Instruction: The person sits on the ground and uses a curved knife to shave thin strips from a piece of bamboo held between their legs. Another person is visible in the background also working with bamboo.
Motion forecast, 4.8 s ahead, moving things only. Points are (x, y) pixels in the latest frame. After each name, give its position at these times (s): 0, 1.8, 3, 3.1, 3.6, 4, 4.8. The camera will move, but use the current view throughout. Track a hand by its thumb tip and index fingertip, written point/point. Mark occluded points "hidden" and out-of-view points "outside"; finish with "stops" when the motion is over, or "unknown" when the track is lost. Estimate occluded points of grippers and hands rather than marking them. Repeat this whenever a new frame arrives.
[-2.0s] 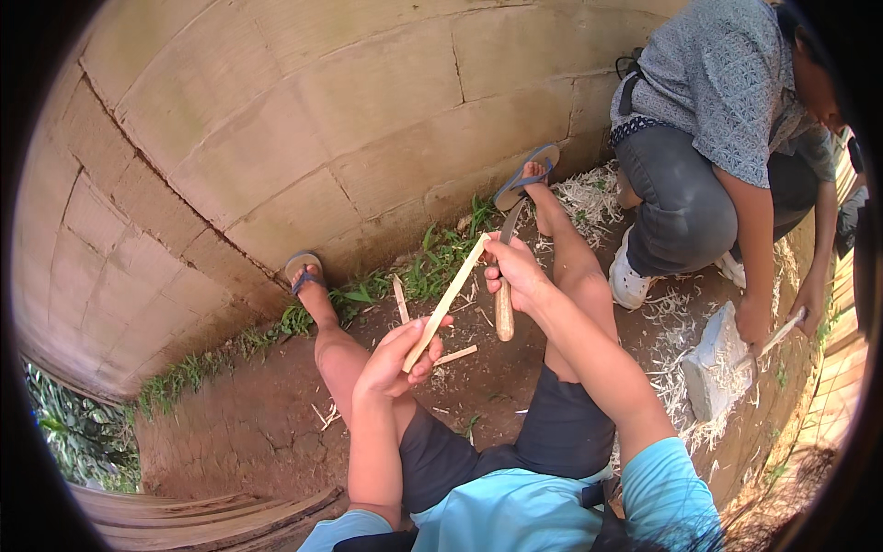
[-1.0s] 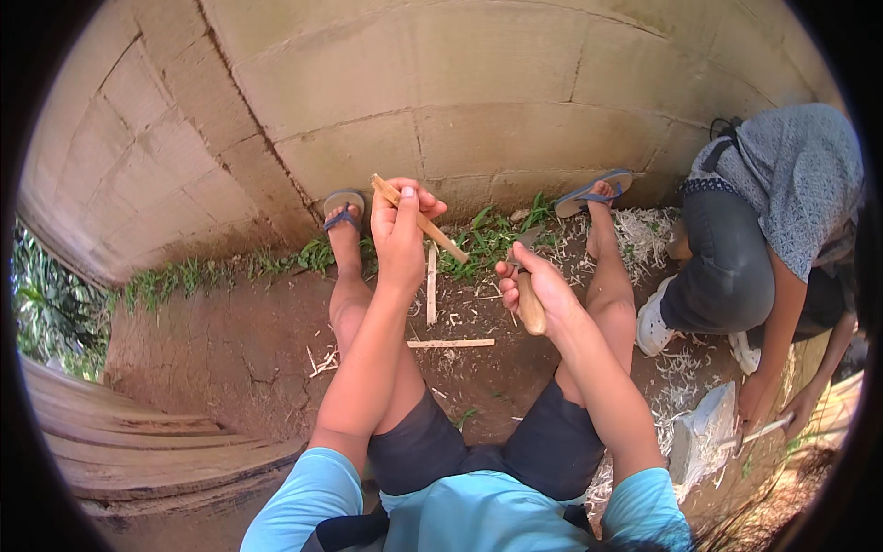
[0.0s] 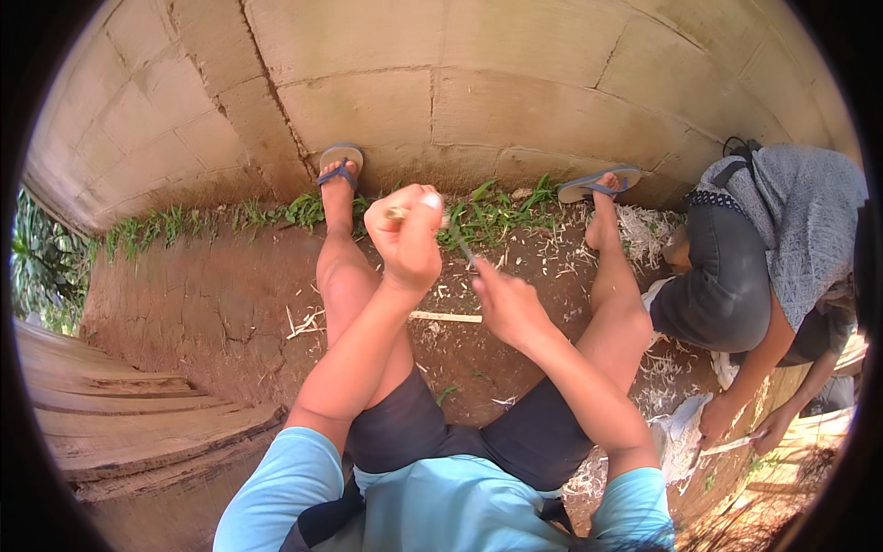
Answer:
flat bamboo strip: (411, 215) (498, 282) (458, 220) (459, 220) (465, 225) (497, 254) (470, 222)
curved knife with wooden handle: (477, 269) (563, 212) (505, 223) (505, 223) (503, 228) (558, 193) (524, 217)
left hand: (429, 196)/(417, 234) (522, 234)/(524, 252) (460, 193)/(476, 204) (461, 195)/(476, 205) (468, 208)/(484, 207) (505, 239)/(515, 238) (474, 206)/(485, 201)
right hand: (485, 282)/(486, 253) (536, 220)/(537, 214) (508, 255)/(504, 213) (510, 257)/(503, 214) (513, 251)/(496, 209) (555, 206)/(556, 175) (531, 240)/(515, 199)

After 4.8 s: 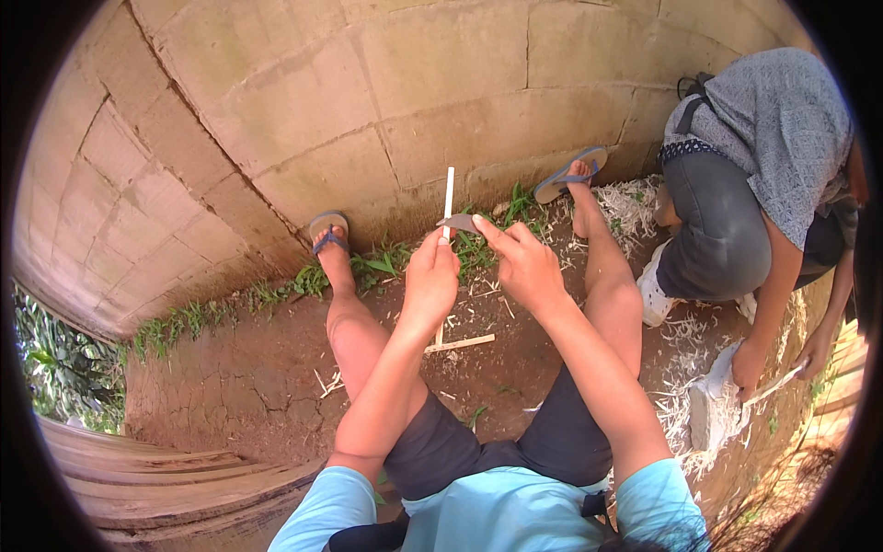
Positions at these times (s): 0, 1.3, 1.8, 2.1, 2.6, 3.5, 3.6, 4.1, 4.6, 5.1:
flat bamboo strip: (444, 254) (455, 256) (438, 250) (430, 250) (451, 264) (454, 269) (446, 274) (446, 274) (443, 276) (450, 280)
curved knife with wooden handle: (491, 235) (493, 244) (506, 201) (473, 229) (478, 250) (518, 224) (495, 251) (476, 257) (478, 256) (481, 247)
left hand: (442, 239)/(453, 231) (458, 251)/(460, 231) (429, 232)/(446, 235) (420, 232)/(437, 241) (449, 249)/(458, 259) (448, 247)/(468, 261) (439, 250)/(459, 260) (448, 256)/(467, 261) (454, 268)/(451, 275) (460, 273)/(456, 283)
right hand: (506, 253)/(477, 221) (499, 256)/(479, 226) (505, 206)/(500, 182) (471, 234)/(469, 213) (476, 261)/(466, 238) (517, 226)/(513, 201) (493, 256)/(487, 231) (483, 267)/(468, 245) (478, 268)/(467, 250) (479, 257)/(474, 241)

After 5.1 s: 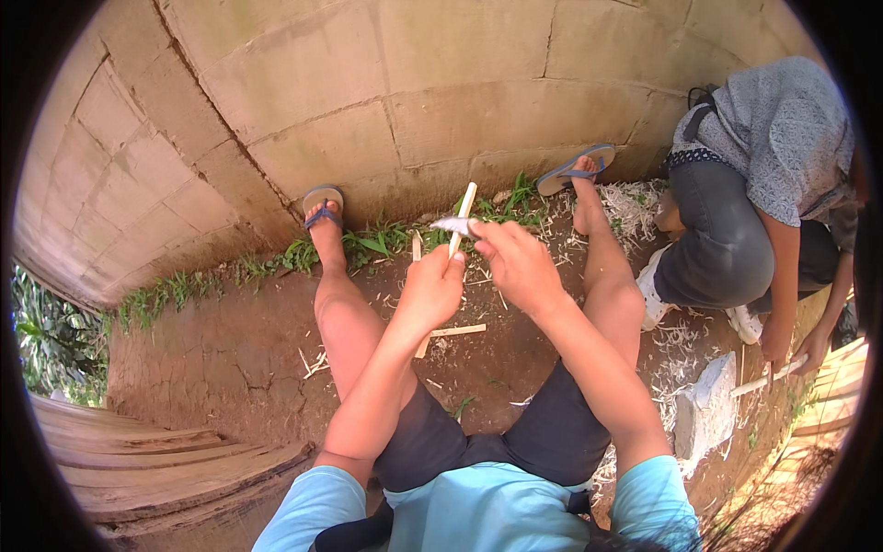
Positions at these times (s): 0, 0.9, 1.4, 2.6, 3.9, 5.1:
flat bamboo strip: (448, 266) (451, 270) (449, 257) (437, 249) (421, 229) (457, 216)
curved knife with wooden handle: (484, 235) (487, 231) (507, 231) (464, 248) (472, 233) (479, 228)
left hand: (459, 260)/(454, 270) (460, 261)/(456, 271) (457, 253)/(456, 258) (433, 238)/(446, 237) (413, 222)/(428, 221) (451, 229)/(467, 236)
right hand: (481, 245)/(477, 227) (484, 234)/(487, 225) (508, 234)/(505, 210) (466, 255)/(452, 232) (471, 237)/(462, 217) (488, 233)/(478, 220)

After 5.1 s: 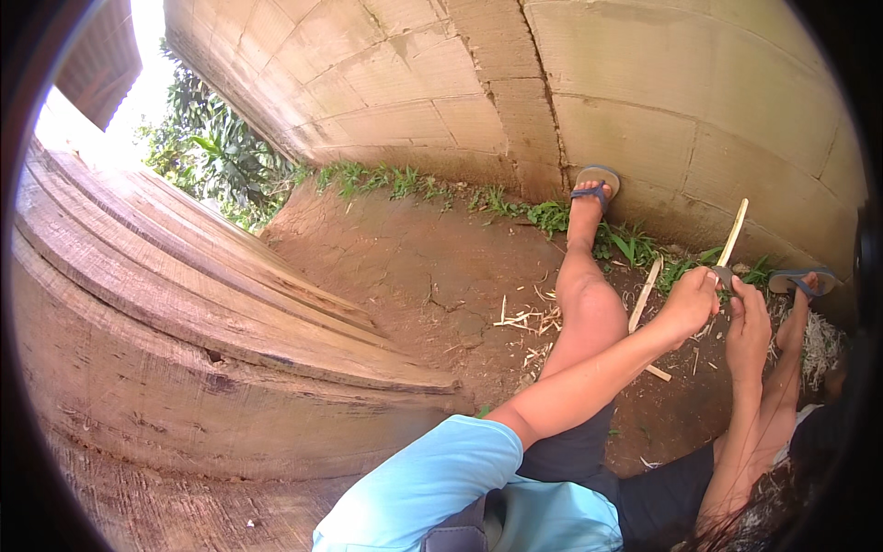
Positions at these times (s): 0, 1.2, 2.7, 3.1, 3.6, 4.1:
flat bamboo strip: (720, 265) (716, 283) (709, 279) (726, 298) (716, 275) (714, 287)
curved knife with wooden handle: (734, 287) (738, 290) (732, 296) (762, 275) (735, 294) (769, 299)
left hand: (711, 273)/(718, 288) (710, 283)/(717, 295) (708, 277)/(714, 290) (728, 296)/(731, 307) (713, 274)/(719, 284) (712, 294)/(716, 298)
right hand: (738, 297)/(736, 280) (736, 293)/(737, 277) (730, 300)/(732, 283) (761, 280)/(765, 266) (732, 295)/(736, 279) (769, 293)/(772, 277)

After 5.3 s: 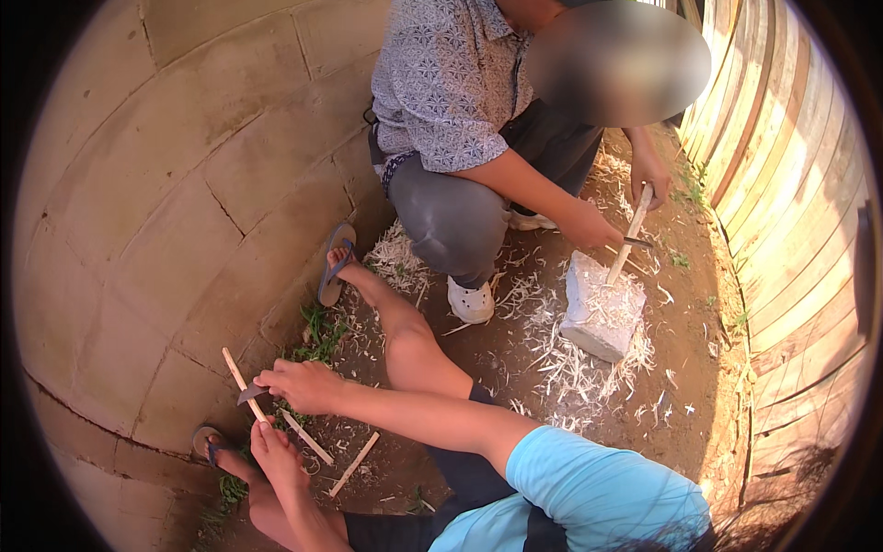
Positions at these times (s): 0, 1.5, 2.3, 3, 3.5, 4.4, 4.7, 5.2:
flat bamboo strip: (259, 411) (270, 398) (278, 398) (278, 409) (257, 410) (302, 444) (285, 410) (269, 409)
curved knife with wooden handle: (273, 385) (289, 374) (307, 307) (290, 348) (313, 359) (324, 395) (314, 401) (319, 390)
left hand: (261, 421)/(272, 418) (273, 414)/(281, 401) (281, 411)/(288, 401) (283, 418)/(280, 409) (264, 420)/(265, 407) (289, 421)/(281, 425) (262, 430)/(257, 427) (274, 420)/(275, 415)
right hand: (278, 392)/(266, 381) (288, 378)/(278, 367) (299, 307)/(290, 294) (296, 345)/(290, 336) (297, 354)/(289, 341) (287, 384)/(297, 391) (284, 391)/(290, 400) (284, 373)/(288, 379)

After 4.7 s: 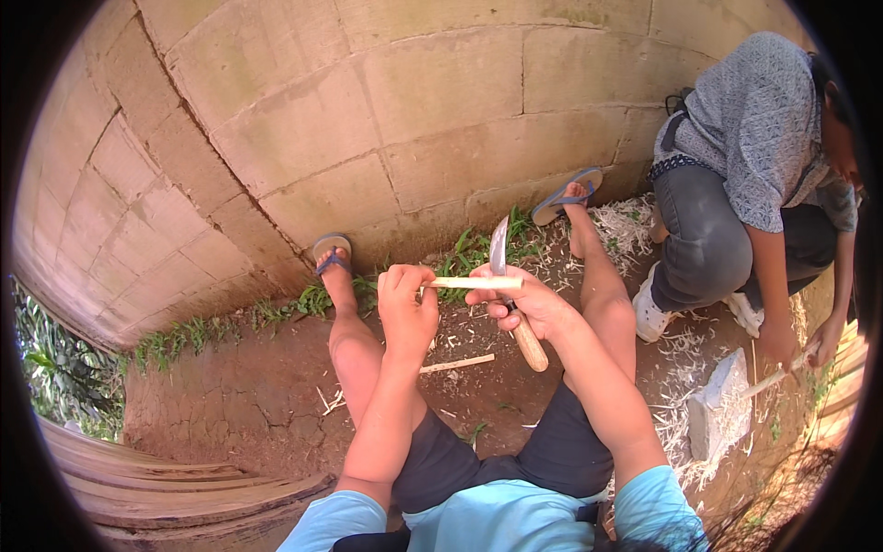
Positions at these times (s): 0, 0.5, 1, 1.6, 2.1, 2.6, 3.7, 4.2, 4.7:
flat bamboo strip: (469, 283) (449, 270) (441, 274) (477, 285) (440, 276) (490, 285) (436, 275) (457, 267) (437, 276)
curved knife with wooden handle: (505, 295) (512, 290) (478, 284) (524, 223) (474, 282) (531, 220) (478, 282) (492, 246) (480, 278)
left hand: (427, 284)/(428, 278) (447, 283)/(449, 279) (434, 277)/(442, 276) (468, 288)/(473, 295) (432, 279)/(448, 285) (479, 291)/(494, 299) (431, 275)/(444, 282) (466, 280)/(481, 294) (427, 275)/(445, 284)
right hand: (486, 267)/(479, 278) (499, 252)/(485, 259) (475, 288)/(465, 268) (519, 228)/(517, 214) (476, 287)/(468, 273) (530, 221)/(530, 209) (481, 283)/(475, 267) (498, 242)/(496, 227) (479, 282)/(472, 264)

